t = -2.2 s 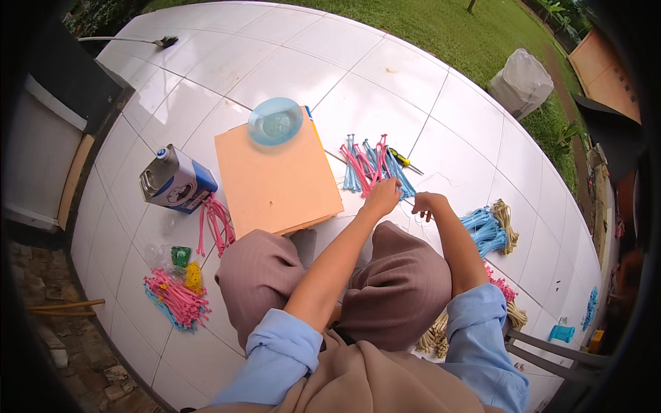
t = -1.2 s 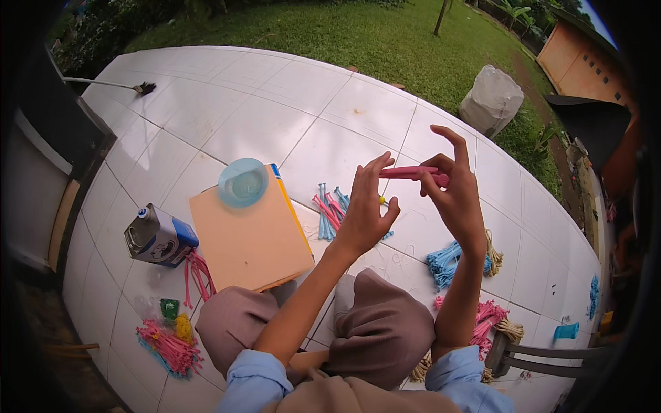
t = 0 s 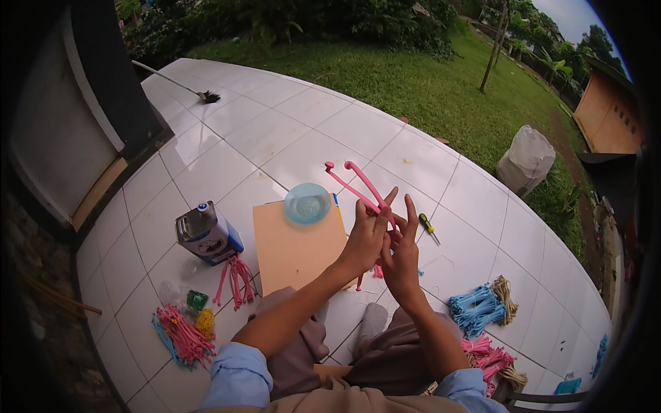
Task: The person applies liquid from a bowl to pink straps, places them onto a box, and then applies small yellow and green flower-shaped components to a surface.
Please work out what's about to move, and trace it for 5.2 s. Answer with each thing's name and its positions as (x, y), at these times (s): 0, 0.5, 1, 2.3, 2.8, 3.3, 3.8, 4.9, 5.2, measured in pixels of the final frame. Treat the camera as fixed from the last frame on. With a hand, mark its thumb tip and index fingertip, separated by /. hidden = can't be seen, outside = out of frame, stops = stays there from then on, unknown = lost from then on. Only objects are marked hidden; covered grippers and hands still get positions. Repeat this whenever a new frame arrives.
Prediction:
bunch of pink sandal straps: (380, 210) (401, 233) (371, 232) (336, 225) (337, 225) (336, 226) (332, 227) (330, 225) (324, 225)
left hand: (389, 210)/(391, 186) (353, 181)/(365, 188) (319, 229)/(320, 223) (301, 252)/(306, 245) (301, 252)/(307, 245) (302, 254)/(315, 245) stops
right hand: (384, 234)/(409, 197) (417, 227)/(442, 188) (383, 224)/(398, 182) (350, 231)/(361, 197) (349, 230)/(361, 197) (350, 235)/(358, 202) (365, 243)/(339, 241) (352, 234)/(336, 211) (341, 220)/(320, 209)

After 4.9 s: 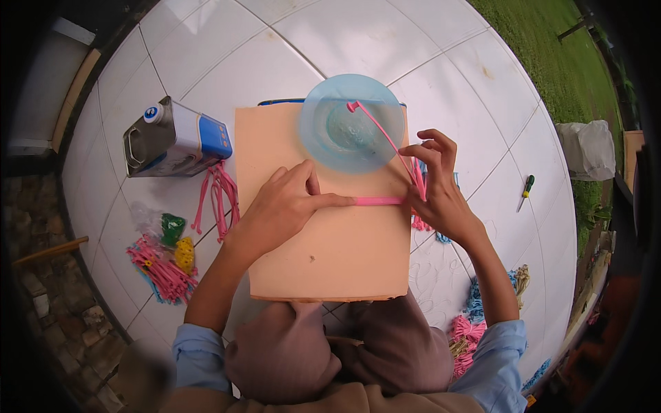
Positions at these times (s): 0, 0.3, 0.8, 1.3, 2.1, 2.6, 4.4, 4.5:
bunch of pink sandal straps: (398, 200) (386, 195) (381, 199) (388, 187) (393, 194) (451, 275) (526, 364) (525, 369)
left hand: (321, 210)/(346, 202) (323, 206)/(351, 200) (319, 201)/(351, 200) (324, 202)/(349, 198) (327, 207)/(349, 197) (301, 225)/(294, 212) (528, 343)/(539, 305) (528, 357)/(544, 314)
right hand: (413, 188)/(404, 149) (404, 160)/(372, 131) (395, 158)/(366, 138) (419, 199)/(393, 195) (416, 194)/(420, 174) (482, 281)/(534, 217) (578, 362)/(568, 348) (579, 364)/(572, 347)

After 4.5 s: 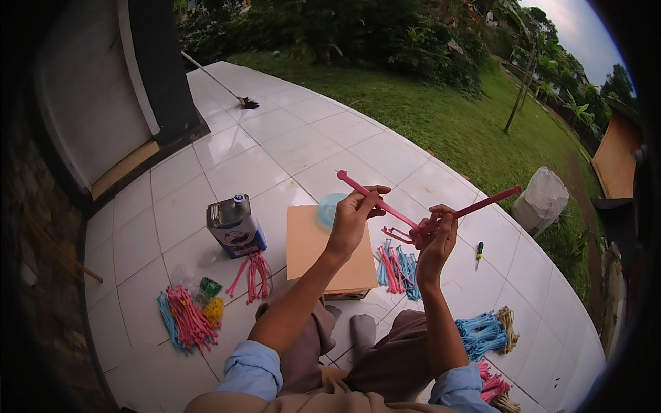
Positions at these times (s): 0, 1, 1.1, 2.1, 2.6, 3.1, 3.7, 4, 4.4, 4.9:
bunch of pink sandal straps: (415, 227) (417, 232) (410, 235) (399, 232) (378, 240) (366, 241) stops
left hand: (373, 189)/(386, 194) (366, 198)/(366, 191) (362, 194)/(362, 186) (374, 227)/(372, 223) (350, 240)/(343, 240) (338, 250)/(344, 241) (337, 256)/(346, 244) stops
right hand: (450, 214)/(432, 210) (430, 215)/(417, 207) (418, 222)/(406, 212) (399, 241)/(397, 225) (389, 246)/(375, 228) (377, 244)/(375, 229) (374, 247)/(377, 234) (375, 248)/(376, 236) (376, 244)/(376, 233) (373, 252)/(376, 238)

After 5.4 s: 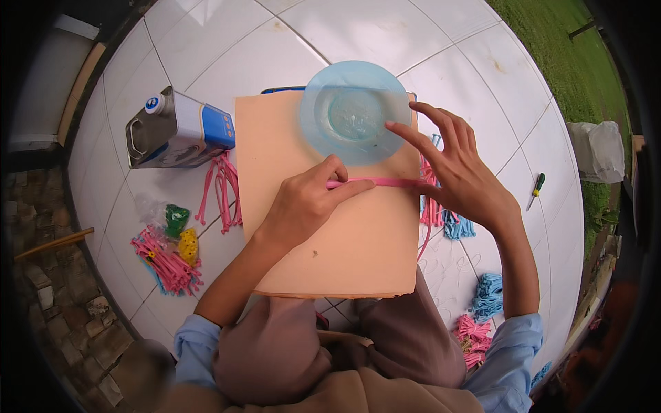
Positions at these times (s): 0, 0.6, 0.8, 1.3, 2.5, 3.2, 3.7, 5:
bunch of pink sandal straps: (403, 183) (398, 182) (399, 183) (402, 184) (439, 229) (96, 336) (232, 181) hidden
small blue and white can cap: (153, 104) (153, 104) (153, 104) (153, 104) (153, 104) (153, 104) (153, 104) (243, 135)
left hand: (350, 200)/(366, 181) (354, 200)/(373, 181) (356, 200)/(374, 181) (351, 196)/(371, 179) (381, 223)/(392, 209) (144, 364)/(91, 221) (237, 201)/(226, 184) (191, 114)/(162, 94)
right hand: (417, 186)/(396, 126) (384, 170)/(365, 118) (386, 168)/(367, 123) (431, 198)/(406, 184) (468, 226)/(484, 204) unknown

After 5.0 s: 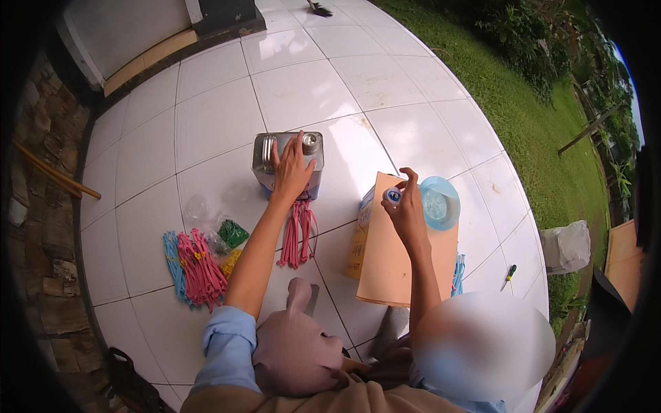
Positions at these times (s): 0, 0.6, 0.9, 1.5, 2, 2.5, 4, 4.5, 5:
blue and white metal glue can: (288, 165) (290, 163) (291, 163) (379, 177) (499, 150) (419, 152) (382, 166) (389, 163) (414, 121)
small blue and white can cap: (393, 195) hidden hidden hidden hidden (391, 214) stops
left hand: (314, 160)/(301, 131) (277, 155)/(261, 151) (275, 155)/(265, 154) (358, 79)/(327, 64) (382, 168)/(404, 142) (355, 144)/(358, 129) (329, 146)/(331, 138) (323, 147)/(329, 137) (316, 144)/(339, 126)
right hand: (384, 199)/(400, 169) (307, 183)/(311, 127) (309, 183)/(316, 131) (390, 207)/(508, 137) (567, 187)/(580, 177) (469, 188)/(484, 189) (425, 229)/(434, 214) (440, 228)/(450, 210) (461, 191)/(516, 163)

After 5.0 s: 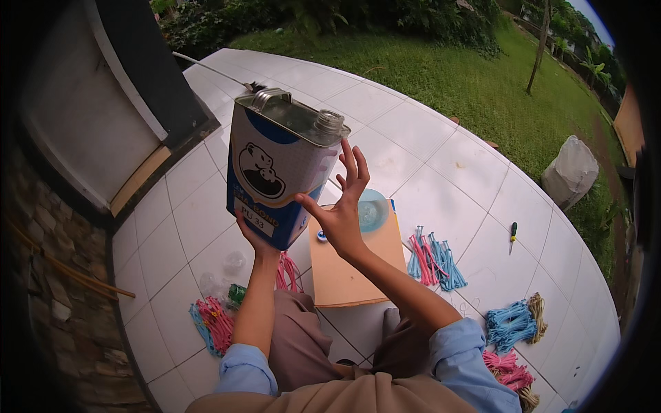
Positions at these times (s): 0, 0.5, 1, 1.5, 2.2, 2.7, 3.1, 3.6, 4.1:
blue and white metal glue can: (281, 167) (273, 173) (242, 218) (257, 223) stops
small blue and white can cap: (321, 236) (321, 236) (321, 236) (321, 236) (323, 234) (288, 210) (261, 200) stops
left hand: (240, 208)/(257, 190) (238, 210)/(258, 193) (207, 224)/(213, 219) (238, 229)/(233, 230) (307, 232)/(300, 219) (285, 215)/(280, 206) (259, 201)/(255, 196) (254, 198)/(247, 198) (458, 233)/(455, 227)
right hand: (298, 198)/(356, 149) (262, 184)/(329, 133) (244, 227)/(246, 170) (265, 231)/(276, 188) (326, 229)/(332, 203) (289, 217)/(284, 190) (263, 204)/(261, 178) (276, 203)/(266, 179) (464, 241)/(465, 234)

